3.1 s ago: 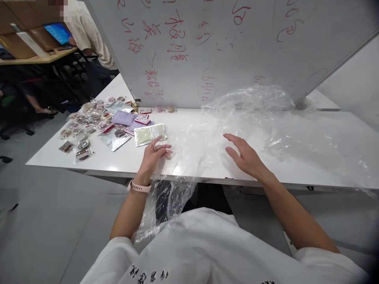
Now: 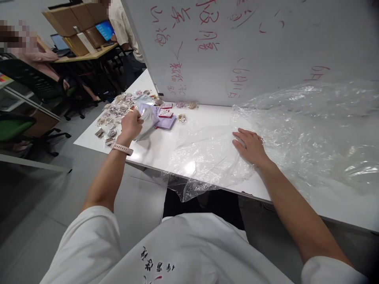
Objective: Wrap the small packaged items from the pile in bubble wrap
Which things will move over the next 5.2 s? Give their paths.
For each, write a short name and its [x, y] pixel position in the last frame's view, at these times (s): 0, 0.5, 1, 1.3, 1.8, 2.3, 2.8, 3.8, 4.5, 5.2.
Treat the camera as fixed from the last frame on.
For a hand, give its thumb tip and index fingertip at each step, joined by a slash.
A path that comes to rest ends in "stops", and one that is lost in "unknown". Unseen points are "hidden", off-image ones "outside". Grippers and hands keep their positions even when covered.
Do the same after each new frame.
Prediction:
clear plastic wrap sheet: [204, 158] [204, 158] [204, 158] [210, 162] [209, 174] [212, 155] [207, 155] [208, 155] [201, 160] [213, 157]
green and silver foil pouches: [146, 122] [218, 162] [215, 160] [215, 160] [215, 160] [215, 160] [214, 162] [209, 160] [211, 165] [213, 162]
left hand: [139, 120]/[139, 118] [219, 152]/[226, 144] [208, 194]/[204, 184] [206, 189]/[198, 182] [212, 222]/[227, 231] [216, 139]/[208, 144] [215, 178]/[216, 155] [187, 150]/[183, 140] [170, 168]/[160, 162] [215, 173]/[214, 159]
right hand: [235, 140]/[232, 134] [237, 139]/[233, 133] [238, 139]/[234, 134] [237, 140]/[234, 134] [237, 139]/[234, 133] [239, 168]/[237, 144] [221, 168]/[216, 148] [237, 156]/[240, 149] [206, 179]/[202, 164] [213, 178]/[207, 167]

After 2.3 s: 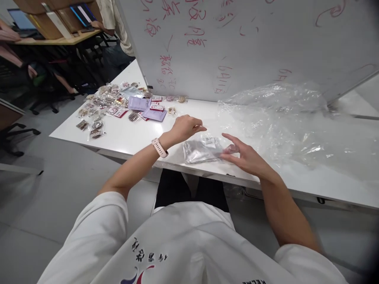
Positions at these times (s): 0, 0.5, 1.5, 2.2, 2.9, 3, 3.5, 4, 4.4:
clear plastic wrap sheet: [201, 144] [196, 143] [198, 144] [192, 148] [202, 144] [204, 148] [203, 149] [203, 154] [205, 143]
left hand: [205, 128]/[197, 133] [204, 163]/[204, 142] [178, 139]/[174, 130] [163, 154]/[152, 150] [204, 159]/[203, 146] [206, 166]/[206, 150] [203, 168]/[206, 150] [193, 167]/[204, 158] [201, 137]/[199, 137]
right hand: [224, 151]/[223, 132] [209, 154]/[204, 137] [223, 143]/[225, 138] [196, 165]/[192, 151] [202, 163]/[196, 154] [216, 166]/[209, 160] [205, 162]/[204, 147] [208, 164]/[203, 156] [214, 132]/[212, 137]

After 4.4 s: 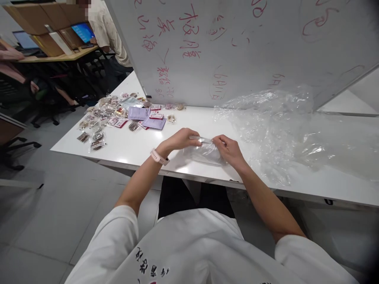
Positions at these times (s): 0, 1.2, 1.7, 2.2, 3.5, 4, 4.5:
clear plastic wrap sheet: [206, 150] [255, 145] outside [345, 107] [357, 105] [357, 105] hidden
green and silver foil pouches: [206, 150] [253, 145] outside [345, 109] [357, 105] [357, 105] hidden
clear plastic wrap sheet: hidden hidden hidden hidden [351, 42] [298, 99] [191, 139]
left hand: [202, 145]/[199, 145] [230, 151]/[227, 148] [198, 156]/[198, 149] [200, 155]/[204, 150] [240, 111]/[238, 112] [235, 116]/[230, 112] [169, 127]/[172, 127]
right hand: [214, 139]/[212, 143] [243, 157]/[240, 156] outside [351, 103]/[375, 101] unknown

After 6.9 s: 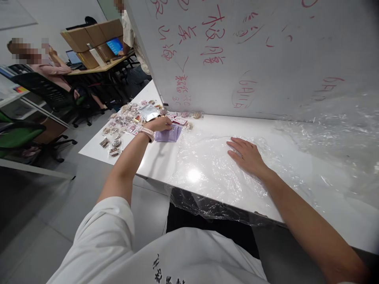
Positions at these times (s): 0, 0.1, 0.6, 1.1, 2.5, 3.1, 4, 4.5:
clear plastic wrap sheet: [216, 174] [216, 174] [216, 174] [216, 174] [231, 171] [229, 165] [229, 154] [228, 154]
flat purple packets: [168, 133] [169, 134] [170, 125] [223, 181] [221, 181] [223, 180] [222, 159] [218, 158]
left hand: [172, 129]/[170, 129] [174, 130]/[172, 131] [168, 121]/[167, 121] [233, 173]/[234, 168] [228, 205]/[240, 191] [222, 195]/[227, 176] [218, 149]/[211, 146] [206, 155]/[206, 149]
right hand: [230, 151]/[226, 144] [230, 151]/[226, 144] [231, 150]/[226, 144] [234, 148]/[229, 143] [232, 189]/[220, 182] [257, 198]/[250, 184] [237, 151]/[237, 146] [217, 164]/[212, 153]

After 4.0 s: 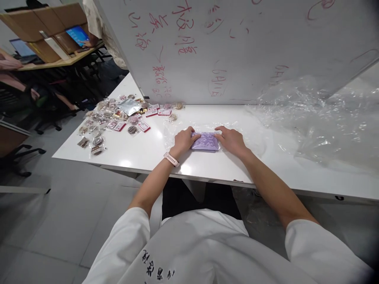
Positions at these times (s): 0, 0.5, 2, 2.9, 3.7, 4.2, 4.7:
clear plastic wrap sheet: [210, 137] [209, 137] [223, 136] [230, 139] [204, 136] [206, 137] [208, 133]
left hand: [200, 134]/[194, 132] [190, 141]/[189, 136] [216, 137]/[214, 128] [226, 152]/[217, 134] [211, 153]/[211, 147] [201, 160]/[208, 137] [203, 134]/[200, 136]
right hand: [216, 133]/[217, 130] [200, 147]/[195, 138] [204, 149]/[197, 141] [243, 160]/[244, 153] [213, 149]/[203, 136] [211, 155]/[204, 141] [217, 133]/[217, 140]

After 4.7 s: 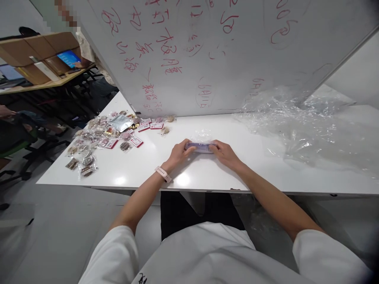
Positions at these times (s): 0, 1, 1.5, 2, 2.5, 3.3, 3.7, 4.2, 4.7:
clear plastic wrap sheet: [201, 144] outside [369, 84] [332, 96] [332, 96] [332, 96] [332, 96] hidden hidden
flat purple packets: [200, 148] outside [369, 84] [332, 96] [332, 96] [332, 96] [332, 96] hidden hidden
clear plastic wrap sheet: hidden [288, 117] [288, 117] [288, 117] [288, 117] [226, 162] [218, 169] [210, 155] [211, 157]
small clear packet with brown contents: hidden hidden [163, 149] [163, 149] [163, 149] [163, 149] [163, 149] [164, 151] [165, 129]
left hand: [196, 146]/[193, 147] [219, 138]/[216, 137] [218, 140]/[218, 140] [219, 140]/[218, 141] [214, 140]/[212, 144] [172, 142]/[179, 141] [153, 155]/[152, 150] [169, 155]/[166, 144] [172, 132]/[170, 127]
right hand: [209, 144]/[211, 150] outside unknown

